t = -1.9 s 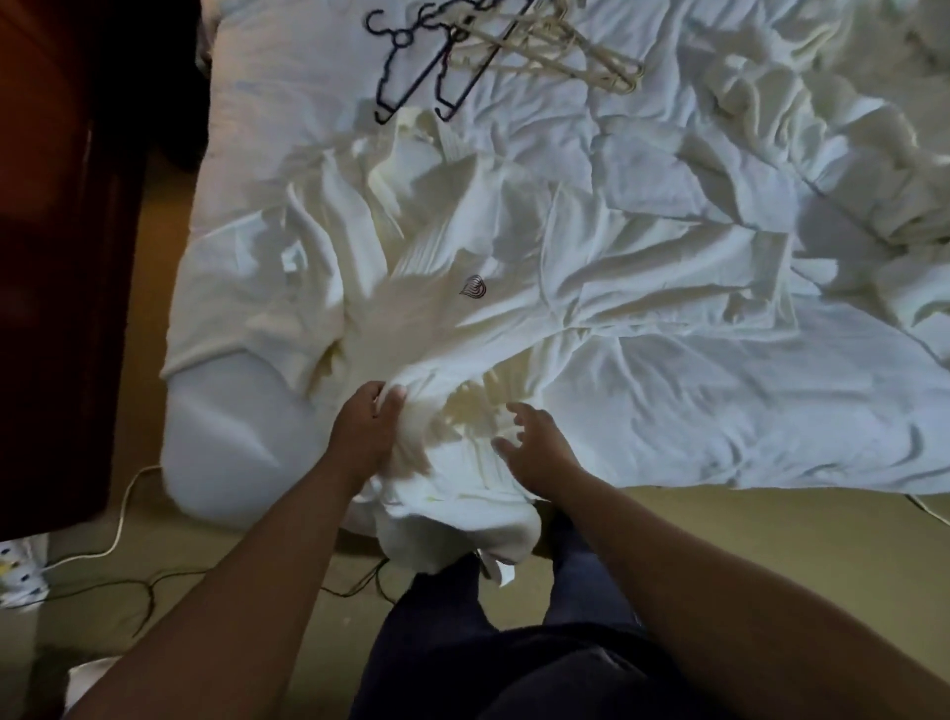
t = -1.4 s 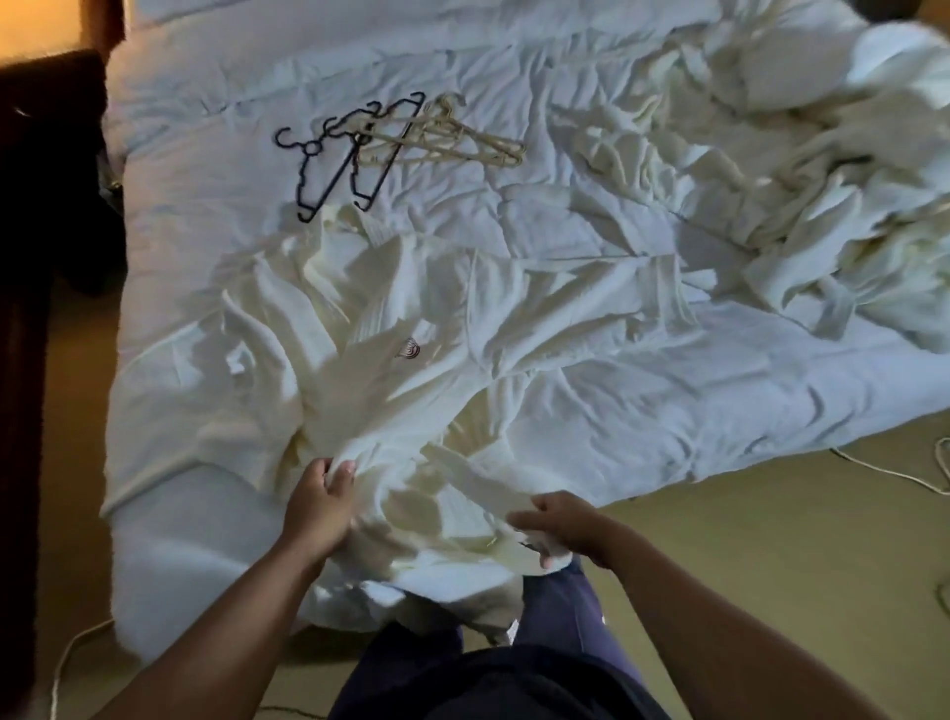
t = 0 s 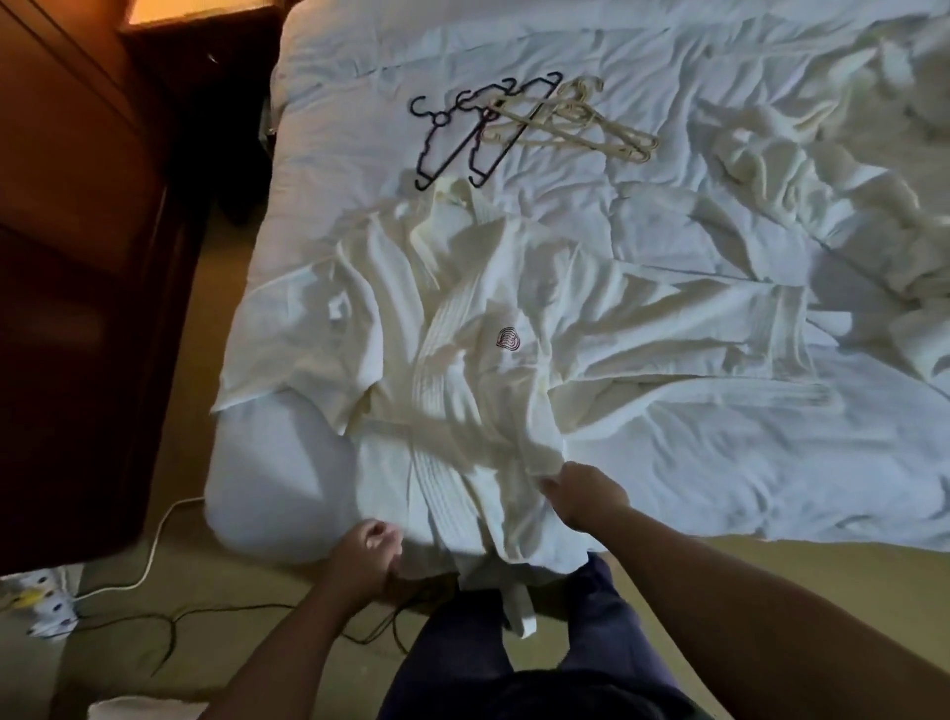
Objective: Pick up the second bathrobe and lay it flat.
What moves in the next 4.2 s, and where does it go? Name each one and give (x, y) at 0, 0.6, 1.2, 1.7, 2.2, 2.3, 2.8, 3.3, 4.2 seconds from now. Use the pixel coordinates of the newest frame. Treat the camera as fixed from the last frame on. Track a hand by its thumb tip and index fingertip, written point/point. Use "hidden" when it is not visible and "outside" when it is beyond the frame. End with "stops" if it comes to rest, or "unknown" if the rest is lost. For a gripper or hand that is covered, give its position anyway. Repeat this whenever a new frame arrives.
white bathrobe with chest logo and belt: (460, 383) (480, 392) (514, 362) (518, 359) (533, 356) (536, 354) (496, 391) (515, 423) (513, 418)
left hand: (395, 536)/(398, 545) (467, 468)/(470, 477) (559, 395)/(561, 403) (602, 412)/(605, 419) (570, 436)/(574, 450) (551, 452)/(557, 465) (421, 525)/(424, 537) (490, 529)/(490, 537) (491, 691)/(499, 695)
right hand: (542, 475)/(557, 490) (637, 563)/(648, 591) (754, 376)/(763, 371) (756, 351)/(757, 351) (809, 342)/(853, 340) (744, 381)/(763, 364) (661, 480)/(665, 478) (778, 526)/(809, 560) (681, 504)/(687, 476)

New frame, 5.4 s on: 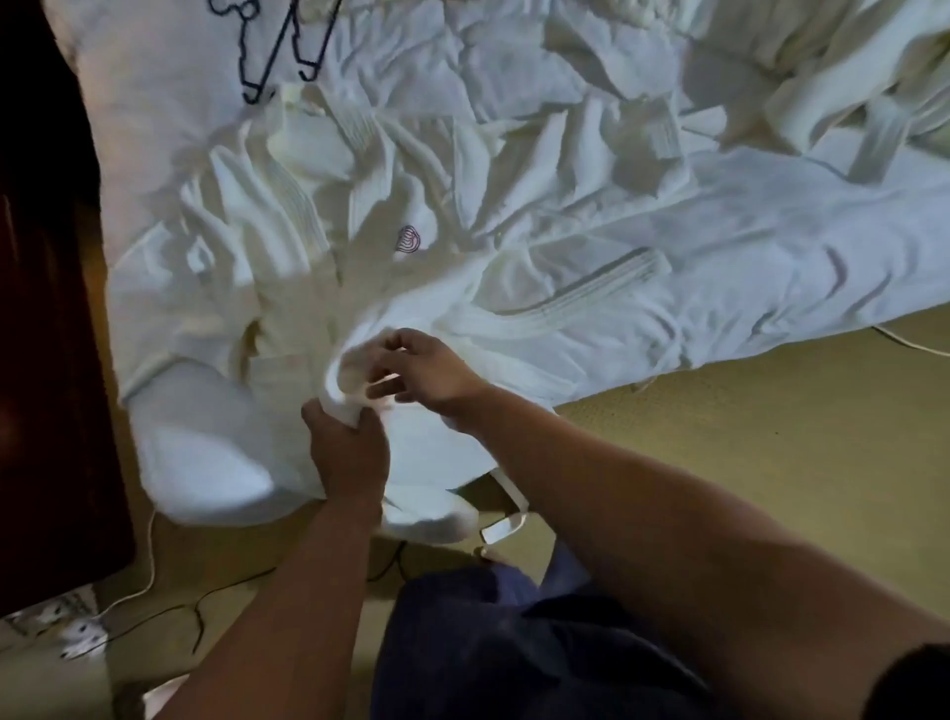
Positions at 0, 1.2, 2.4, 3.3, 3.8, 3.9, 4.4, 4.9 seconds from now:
white bathrobe with chest logo and belt: (371, 297) (341, 297) (323, 288) (387, 276) (404, 288) (403, 289) (403, 289) (364, 292)
left hand: (364, 411)/(332, 407) (229, 354)/(248, 332) (140, 338)/(160, 303) (489, 390)/(478, 361) (612, 463)/(606, 434) (566, 435)/(560, 418) (350, 450)/(350, 437) (249, 394)/(260, 379)
right hand: (377, 363)/(378, 368) (403, 291)/(411, 292) (345, 204)/(347, 241) (670, 80)/(662, 117) (780, 139)/(786, 149) (744, 193)/(770, 182) (458, 323)/(454, 309) (374, 398)/(389, 368)

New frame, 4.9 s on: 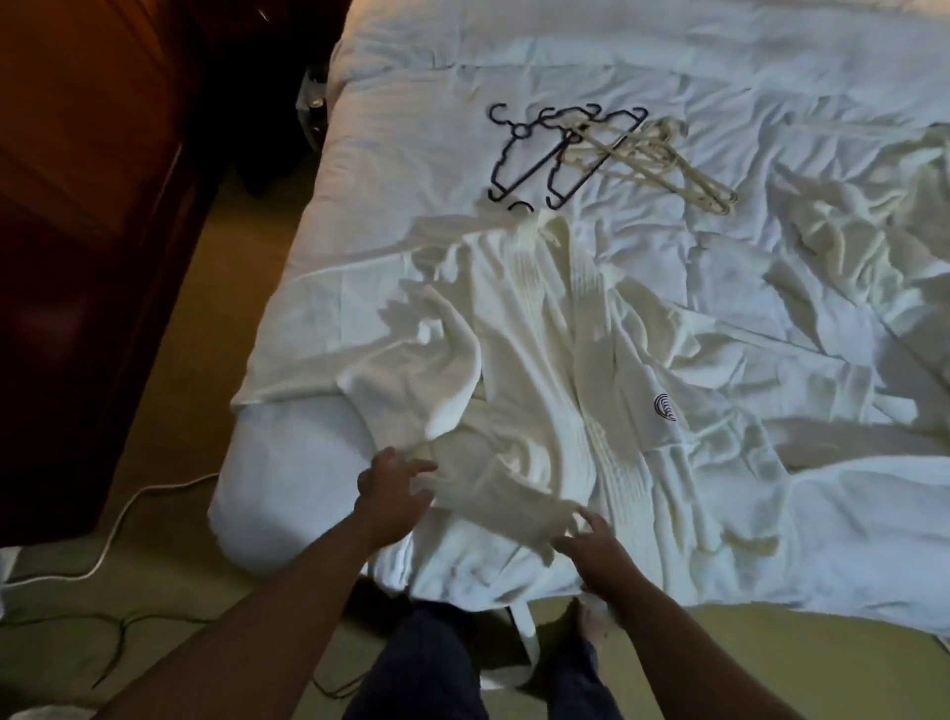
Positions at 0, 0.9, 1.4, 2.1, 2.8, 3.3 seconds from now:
white bathrobe with chest logo and belt: (557, 423) (532, 415) (549, 432) (570, 444) (553, 442) (541, 418)
left hand: (435, 490)/(437, 470) (303, 453)/(258, 433) (500, 524)/(489, 522) (527, 533)/(492, 518) (435, 558)/(431, 559) (380, 576)/(372, 568)
right hand: (557, 550)/(569, 518) (638, 517)/(636, 539) (642, 592)/(645, 607) outside/(777, 688) (564, 606)/(569, 579) (595, 551)/(606, 532)

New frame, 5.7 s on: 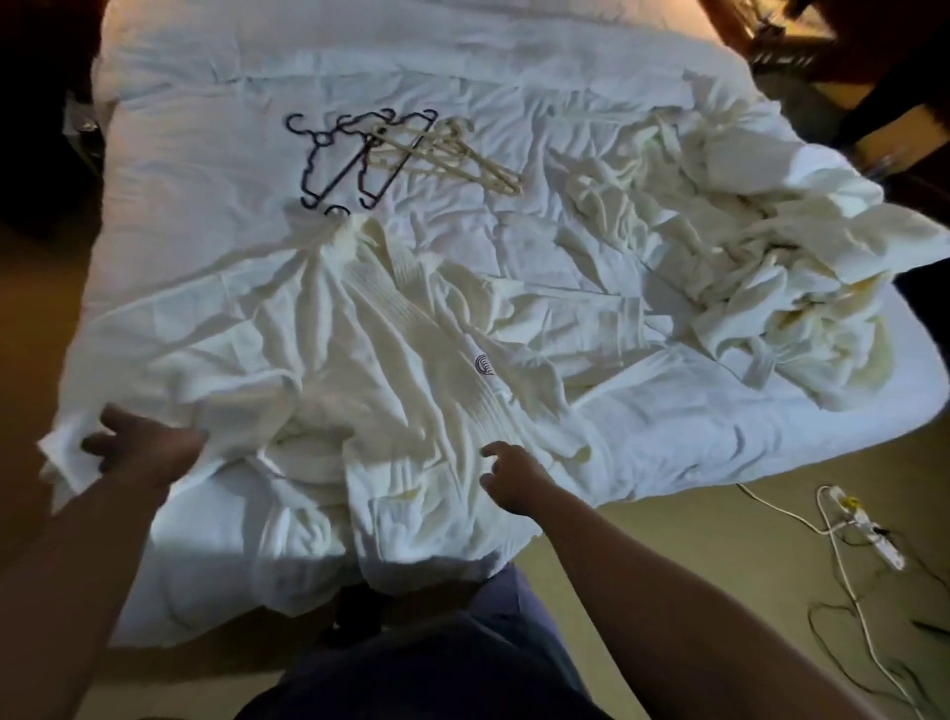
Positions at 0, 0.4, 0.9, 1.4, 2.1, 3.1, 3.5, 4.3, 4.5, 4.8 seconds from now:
white bathrobe with chest logo and belt: (401, 401) (431, 380) (443, 396) (420, 419) (399, 413) (413, 412) (409, 412) (424, 415) (424, 415) (427, 390)
left hand: (191, 418)/(118, 422) (402, 526)/(378, 521) (368, 522)/(368, 524) (352, 548)/(347, 564) (339, 628)/(337, 616) (383, 597)/(383, 586) (366, 621)/(365, 606) (400, 556)/(400, 546) (447, 500)/(441, 501) (543, 447)/(524, 452)
right hand: (484, 478)/(484, 455) (587, 463)/(597, 438) (580, 446)/(585, 454) (574, 469)/(576, 464) (470, 520)/(500, 479) (469, 513)/(460, 515) (484, 502)/(471, 510) (522, 487)/(532, 504) (596, 411)/(599, 417) (617, 361)/(619, 364)

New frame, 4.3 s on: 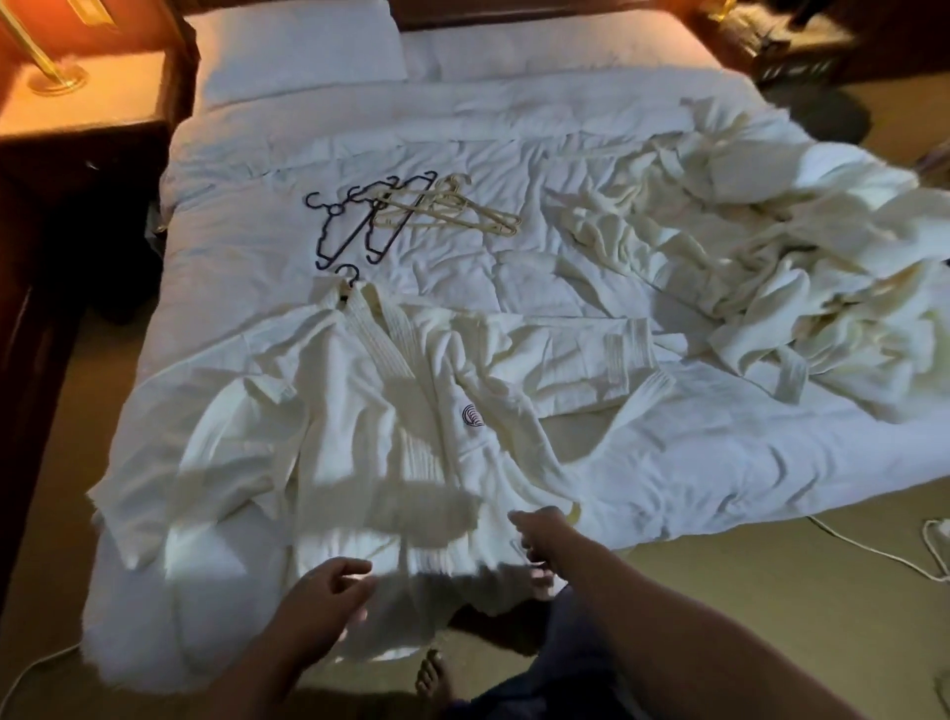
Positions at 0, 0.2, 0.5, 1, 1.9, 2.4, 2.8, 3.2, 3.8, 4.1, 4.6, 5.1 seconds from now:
white bathrobe with chest logo and belt: (408, 453) (408, 453) (419, 426) (426, 414) (462, 420) (465, 425) (465, 439) (489, 432) (499, 455) (533, 466) (440, 451) (394, 417)
left hand: (370, 590)/(371, 580) (415, 530)/(411, 532) (512, 471)/(499, 480) (524, 418)/(525, 415) (550, 462)/(552, 464) (502, 520)/(512, 530) (477, 581)/(484, 586) (555, 548)/(561, 549) (594, 566)/(603, 571) (556, 621)/(568, 624) (386, 580)/(394, 586) (340, 469)/(288, 476)
right hand: (511, 520)/(520, 537) (585, 435)/(586, 441) (613, 384)/(618, 387) (625, 334)/(624, 343) (647, 419)/(656, 428) (688, 415)/(700, 429) (694, 412)/(699, 433) (714, 382)/(728, 402) (770, 268)/(770, 287) (752, 256)/(736, 286) (502, 355)/(477, 351) (494, 435)/(470, 409)

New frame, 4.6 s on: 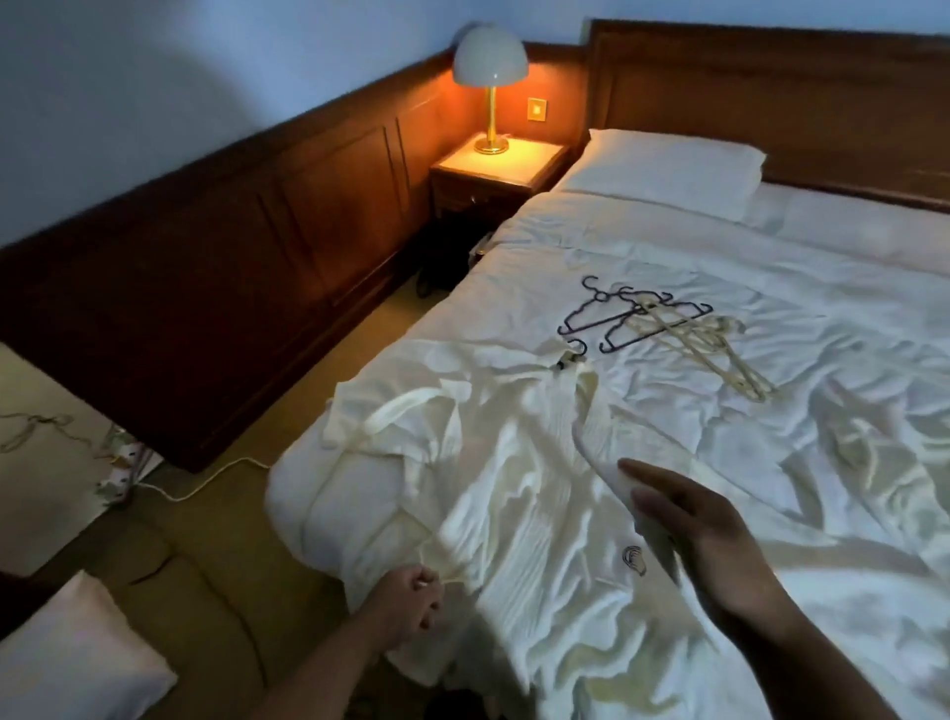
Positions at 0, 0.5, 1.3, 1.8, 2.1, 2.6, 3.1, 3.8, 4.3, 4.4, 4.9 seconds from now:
white bathrobe with chest logo and belt: (542, 527) (523, 463) (500, 588) (529, 687) (568, 634) (633, 635) (720, 707) outside (474, 668) (476, 651) (506, 666)
left hand: (437, 588)/(438, 598) (467, 484)/(434, 460) (254, 380)/(248, 348) (566, 416)/(646, 361) (854, 475)/(898, 438) (806, 540)/(813, 528) (763, 541)/(753, 515) (673, 114)/(625, 227) (643, 219)/(589, 294) (641, 240)/(588, 305) (733, 226)/(686, 236)
right hand: (638, 486)/(620, 468) (593, 552)/(586, 512) outside/(876, 706) outside outside outside outside outside (705, 231)/(698, 331) (728, 235)/(682, 329) (687, 460)/(698, 498)

